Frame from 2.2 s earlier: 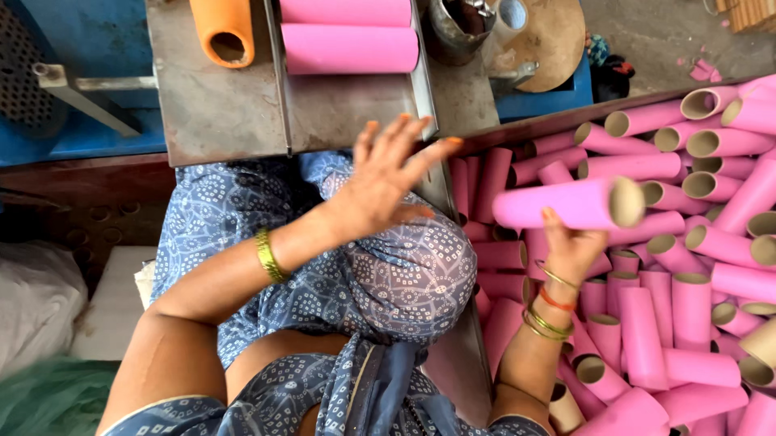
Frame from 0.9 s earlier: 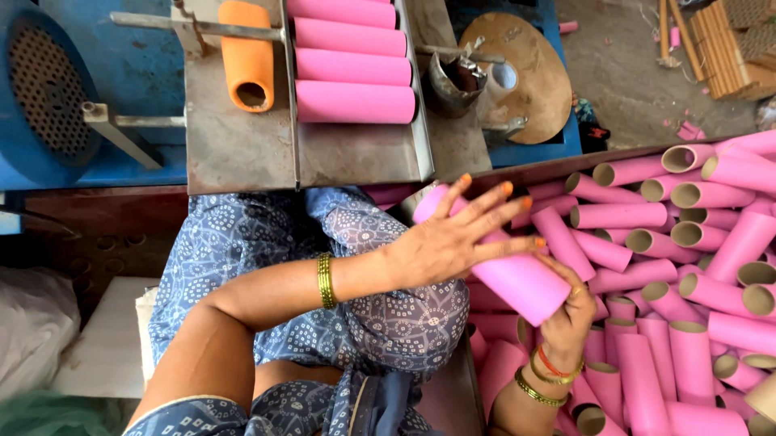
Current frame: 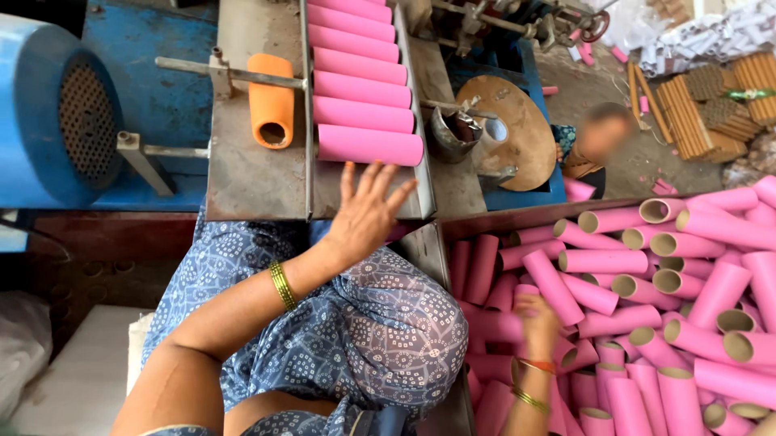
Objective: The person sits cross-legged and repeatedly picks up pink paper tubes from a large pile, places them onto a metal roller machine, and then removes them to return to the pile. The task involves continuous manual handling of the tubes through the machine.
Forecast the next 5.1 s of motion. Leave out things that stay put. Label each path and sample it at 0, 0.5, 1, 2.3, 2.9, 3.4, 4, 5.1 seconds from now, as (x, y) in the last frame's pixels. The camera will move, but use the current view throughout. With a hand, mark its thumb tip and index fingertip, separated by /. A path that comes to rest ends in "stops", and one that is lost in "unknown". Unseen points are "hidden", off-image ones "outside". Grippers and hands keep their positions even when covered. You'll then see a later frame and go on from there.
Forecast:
pink paper tube: (370, 147) (379, 132) (379, 132) (379, 132) hidden hidden hidden hidden
pink paper tube: (527, 310) (434, 252) (366, 160) (361, 120) (361, 120) (361, 120) hidden hidden
pink paper tube: hidden hidden hidden (362, 153) (365, 126) stops
pink paper tube: hidden hidden hidden hidden (478, 200) (405, 172) (362, 129) (362, 129)
pink paper tube: hidden hidden hidden hidden hidden hidden (453, 238) (361, 147)
left hand: (390, 212)/(415, 175) (427, 259)/(465, 233) (357, 191)/(379, 161) (363, 203)/(397, 170) (426, 234)/(459, 203) (372, 188)/(397, 156) (445, 254)/(479, 239) (436, 260)/(473, 222)
right hand: (521, 299)/(516, 289) (520, 284)/(528, 270) (431, 322)/(440, 307) (487, 290)/(498, 272) (531, 271)/(539, 257) (464, 287)/(479, 272) (513, 287)/(519, 261) (551, 284)/(554, 265)

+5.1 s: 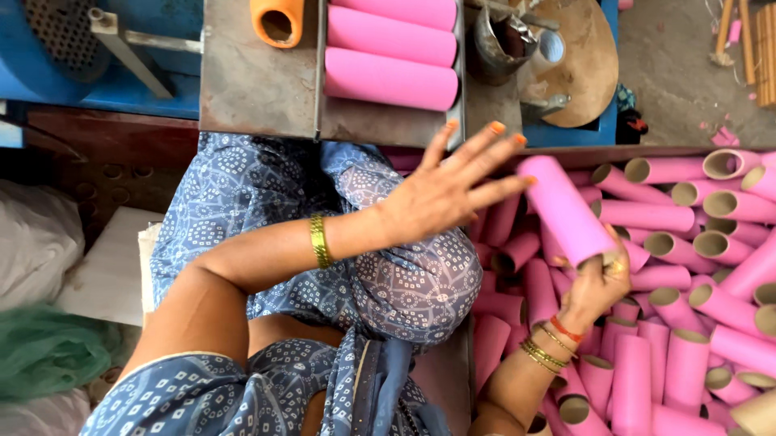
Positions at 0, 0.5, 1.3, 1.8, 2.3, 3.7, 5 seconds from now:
pink paper tube: (567, 210) (519, 248) (409, 87) (429, 39) stops
pink paper tube: hidden hidden hidden hidden hidden (506, 135) (454, 73)
left hand: (468, 213)/(523, 177) (496, 240)/(550, 235) (404, 128)/(429, 101) (443, 178)/(472, 143) (449, 192)/(482, 162) (456, 173)/(485, 102) (400, 84)/(425, 65)
right hand: (584, 253)/(594, 234) (563, 284)/(565, 259) (572, 299)/(585, 286) (585, 283)/(590, 264) (468, 255)/(486, 229) (478, 267)/(483, 249) (446, 261)/(454, 248)

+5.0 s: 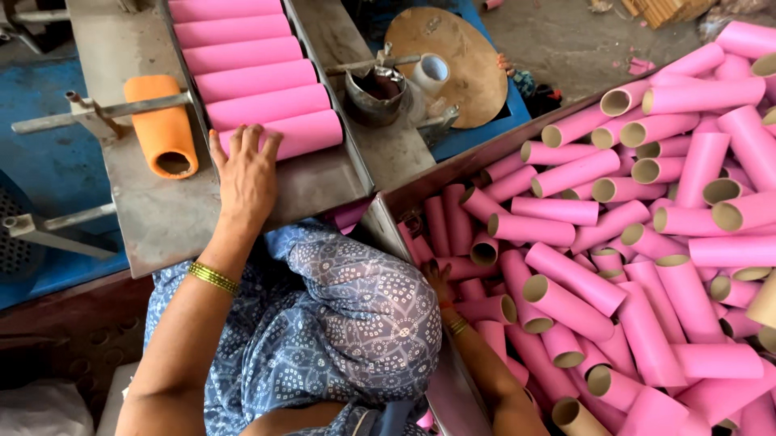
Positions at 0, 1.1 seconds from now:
pink paper tube: (276, 137) (253, 129)
left hand: (266, 156)/(278, 131) (369, 251)/(376, 192)
right hand: (417, 276)/(419, 261) (482, 219)/(490, 207)

